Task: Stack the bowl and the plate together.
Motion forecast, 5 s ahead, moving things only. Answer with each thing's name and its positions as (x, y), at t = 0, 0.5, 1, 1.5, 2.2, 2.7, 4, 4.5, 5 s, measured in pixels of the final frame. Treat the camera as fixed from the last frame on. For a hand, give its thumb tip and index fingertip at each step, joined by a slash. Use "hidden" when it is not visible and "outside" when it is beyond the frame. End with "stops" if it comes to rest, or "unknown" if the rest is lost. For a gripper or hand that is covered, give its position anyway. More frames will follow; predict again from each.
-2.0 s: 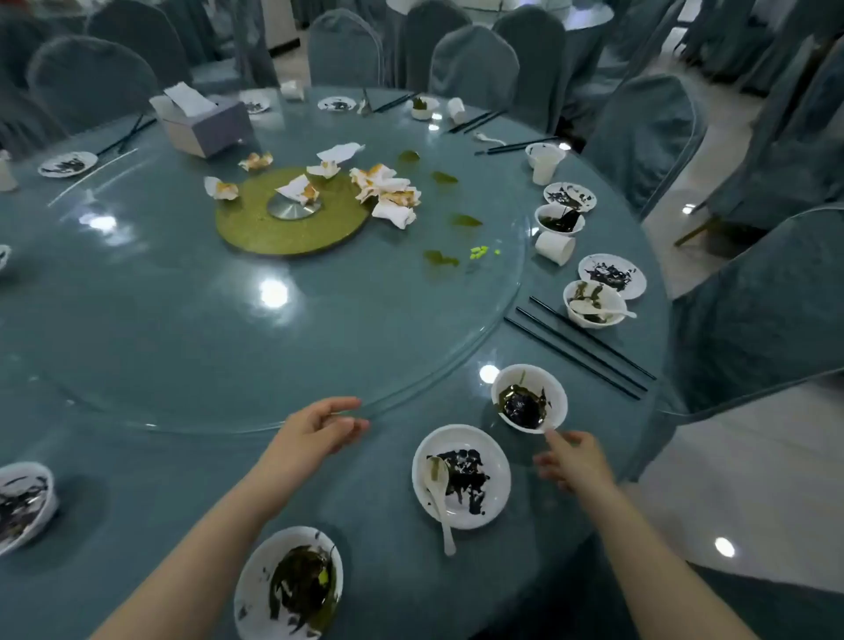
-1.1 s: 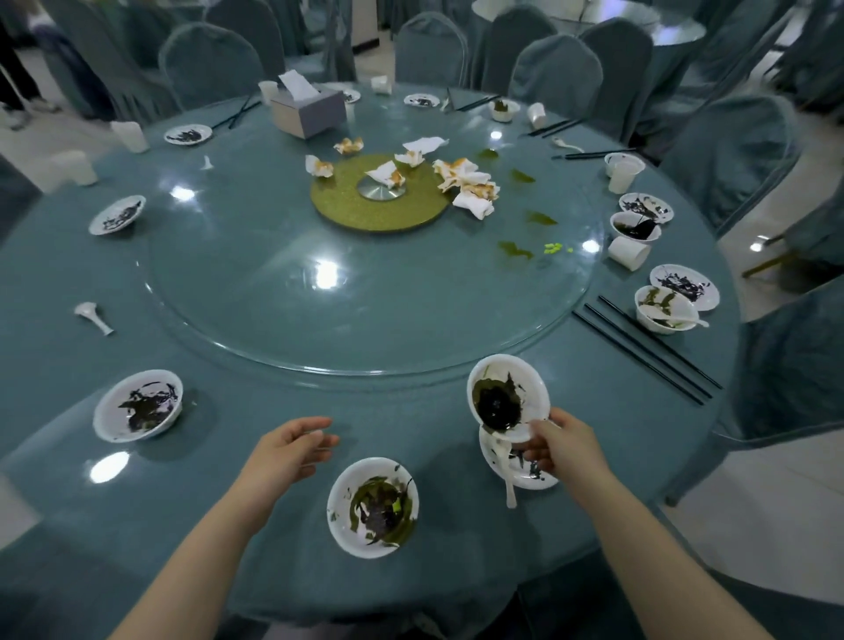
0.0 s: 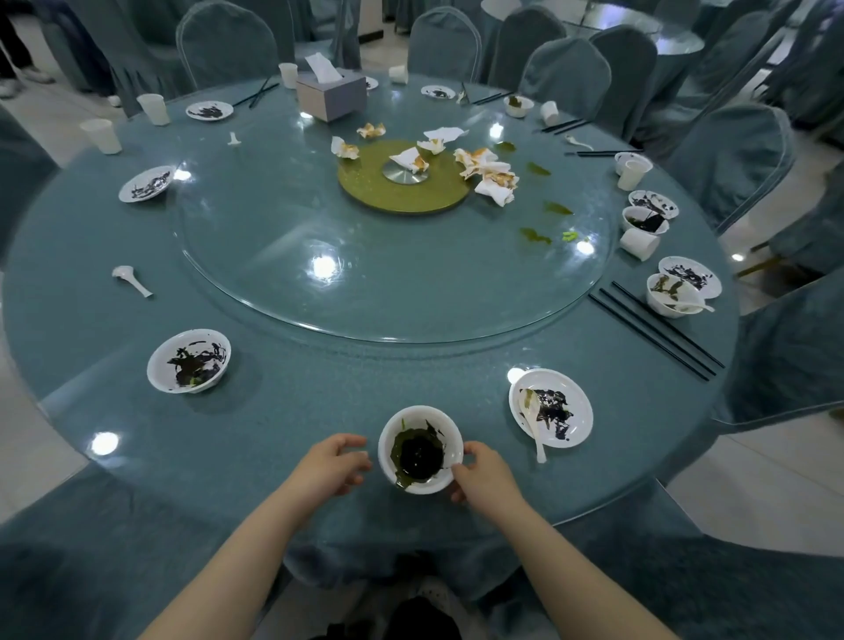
white bowl with dark green sauce: (421, 449) (388, 431) (315, 397) (204, 351) (196, 359) (308, 360) outside outside outside
left hand: (364, 457)/(367, 443) (362, 440)/(362, 433) (275, 401)/(283, 396) (156, 364)/(163, 348) (166, 380)/(171, 364) (271, 370)/(282, 344) outside outside outside
right hand: (453, 464)/(448, 454) (428, 433)/(417, 416) (354, 390)/(340, 376) (239, 351)/(222, 335) (220, 364)/(208, 350) (338, 371)/(333, 357) outside outside outside

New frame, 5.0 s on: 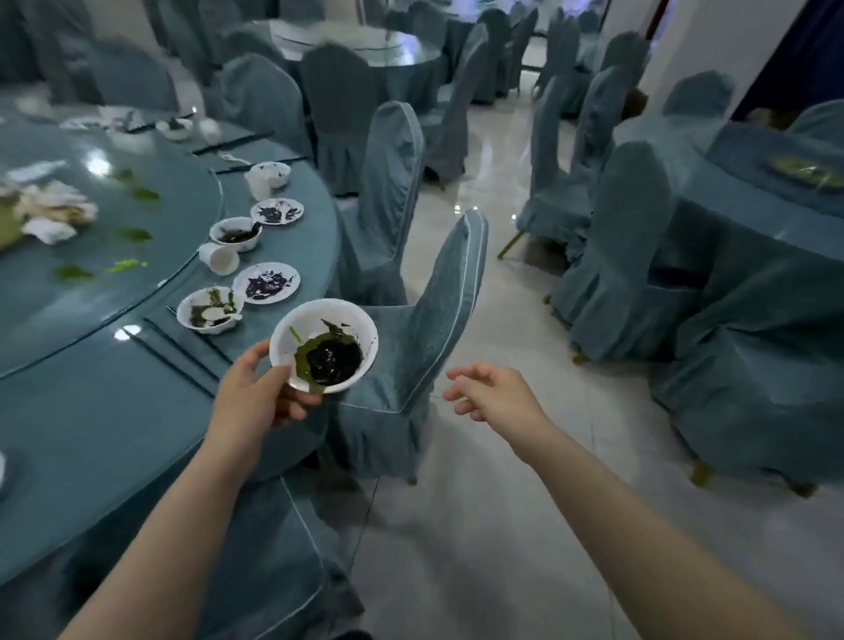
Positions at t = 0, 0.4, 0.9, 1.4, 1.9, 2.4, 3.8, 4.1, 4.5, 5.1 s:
white bowl with dark green sauce: (323, 346) (248, 313) (160, 313) (139, 326) (185, 311) (153, 312) (208, 310) (181, 297) (123, 295) (43, 350)
white bowl with green smears: (210, 309) (210, 309) (210, 309) (210, 309) (210, 309) (210, 309) (210, 309) (188, 296) (131, 291) (54, 338)
white soup spoon: (219, 314) (219, 314) (219, 314) (219, 314) (218, 318) (212, 320) (264, 291) (248, 278) (193, 287) (117, 302)
left hand: (284, 365)/(288, 339) (220, 339)/(215, 316) (145, 346)/(137, 323) (131, 354)/(113, 339) (175, 328)/(157, 325) (142, 333)/(126, 323) (188, 327)/(184, 327) (166, 320)/(161, 313) (108, 321)/(98, 311) (32, 378)/(15, 373)
right hand: (461, 379)/(449, 376) (390, 309)/(381, 310) (300, 301)/(295, 299) (224, 305)/(248, 321) (230, 306)/(253, 320) (229, 320)/(236, 319) (284, 280)/(279, 291) (270, 271)/(268, 270) (217, 271)/(224, 276) (139, 280)/(150, 290)

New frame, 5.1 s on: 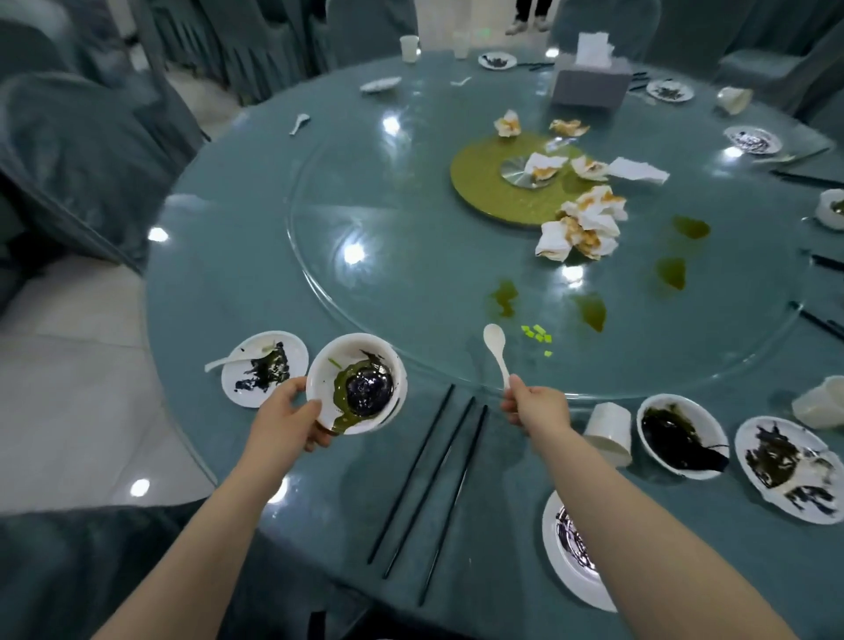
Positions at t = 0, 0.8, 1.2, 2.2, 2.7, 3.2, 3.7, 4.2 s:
white bowl with dark green sauce: (356, 383) (484, 377) (500, 387) (457, 621) hidden hidden hidden hidden
white bowl with green smears: (363, 389) (487, 385) (503, 395) hidden hidden hidden hidden hidden
white bowl with black sauce: (682, 437) (682, 437) (685, 437) outside outside hidden hidden hidden
left hand: (315, 402)/(321, 383) (442, 390)/(450, 373) (458, 397)/(466, 377) (452, 602)/(469, 595) outside unknown
right hand: (513, 378)/(503, 398) (694, 477)/(681, 495) (688, 467)/(685, 464) outside outside unknown

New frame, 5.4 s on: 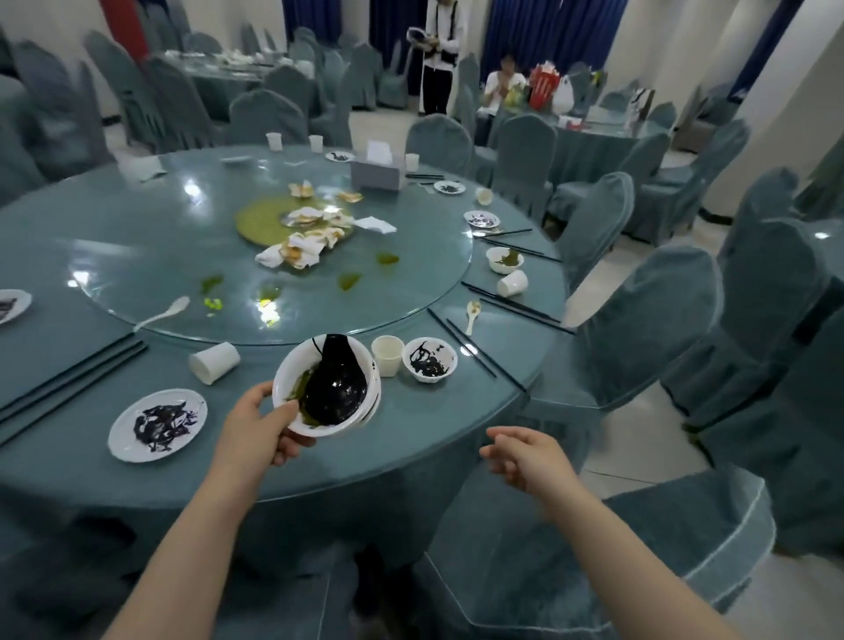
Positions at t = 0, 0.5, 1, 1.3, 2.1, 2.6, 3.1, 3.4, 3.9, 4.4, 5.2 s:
white bowl with black sauce: (326, 384) (271, 357) (283, 381) (293, 390) (498, 404) outside outside hidden hidden hidden hidden
white bowl with black streaks: (429, 359) (429, 359) (429, 357) (442, 361) (611, 387) outside outside outside outside outside (676, 186)
left hand: (293, 406)/(293, 387) (243, 379)/(241, 363) (256, 398)/(252, 384) (266, 408)/(260, 392) (465, 419)/(462, 395) (829, 470)/(826, 447) outside outside outside (836, 244)/outside (670, 181)/(672, 179)
right hand: (499, 440)/(488, 435) (449, 385)/(447, 386) (443, 376)/(440, 375) (458, 383)/(453, 381) (643, 412)/(634, 407) outside outside outside outside outside (684, 176)/(678, 177)

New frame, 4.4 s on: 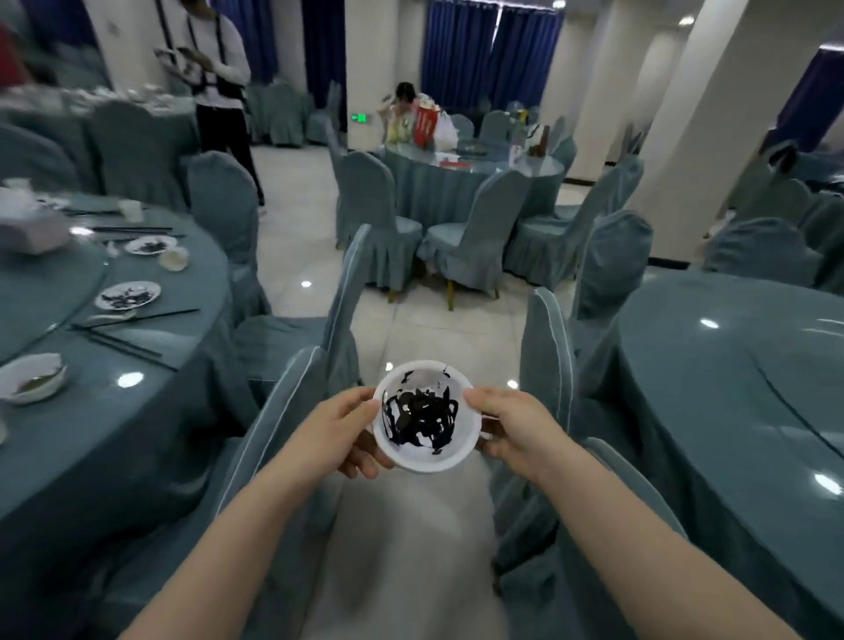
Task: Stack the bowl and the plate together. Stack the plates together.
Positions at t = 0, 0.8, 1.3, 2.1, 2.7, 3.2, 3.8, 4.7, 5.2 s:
white bowl with black streaks: (426, 416) (295, 255) (216, 279) (64, 318) (25, 376) (27, 297) (31, 285) stops
white bowl with olive sauce: (32, 377) (32, 377) (32, 377) (32, 377) (32, 377) (28, 308) (36, 301) hidden hidden
white plate with dark sauce: (128, 296) (128, 296) (128, 296) (128, 296) (128, 296) (128, 296) (126, 298) (142, 280) (141, 241)
left hand: (377, 402)/(398, 398) (262, 253)/(273, 249) (185, 282)/(197, 275) (44, 354)/(55, 338) (54, 377)/(55, 365) (59, 349)/(60, 337) (76, 333)/(78, 326) (134, 279)/(126, 284) (144, 253)/(130, 239)
right hand: (462, 397)/(456, 398) (311, 242)/(307, 244) (228, 274)/(219, 278) (85, 315)/(80, 317) (48, 359)/(51, 360) (55, 293)/(53, 299) (124, 286)/(137, 290) (166, 259)/(162, 257) (164, 219)/(167, 225)

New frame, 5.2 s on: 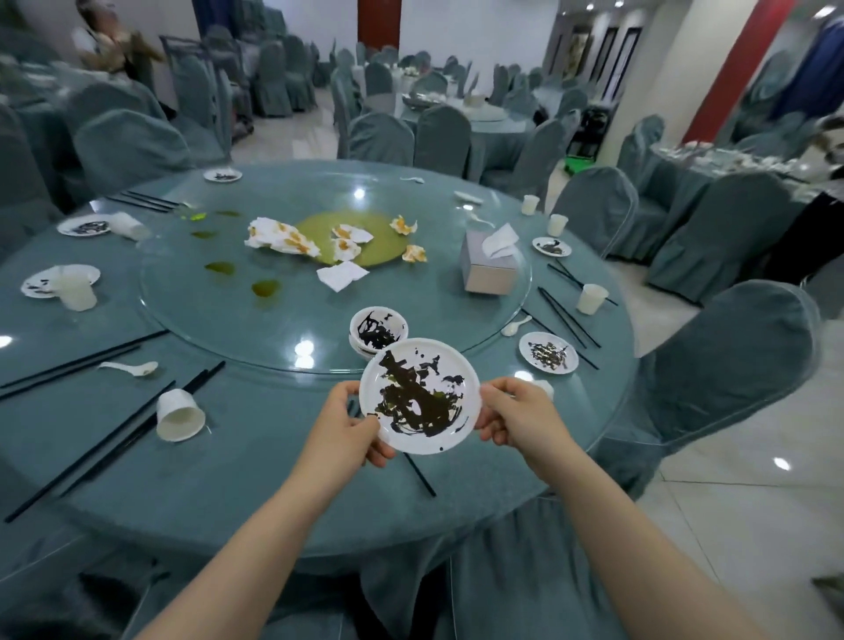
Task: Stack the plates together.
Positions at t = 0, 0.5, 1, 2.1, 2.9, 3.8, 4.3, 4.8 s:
white plate with dark sauce: (419, 395) (459, 360) (448, 363) (260, 457) hidden hidden hidden hidden
white plate with dark sauce: (549, 352) (549, 352) (546, 352) (327, 403) outside hidden outside outside
left hand: (368, 426)/(377, 395) (428, 370)/(432, 349) (423, 370)/(427, 351) (207, 482)/(209, 446) unknown
right hand: (482, 391)/(477, 400) (562, 373)/(563, 375) (557, 366)/(556, 376) (368, 412)/(372, 411) outside outside outside outside

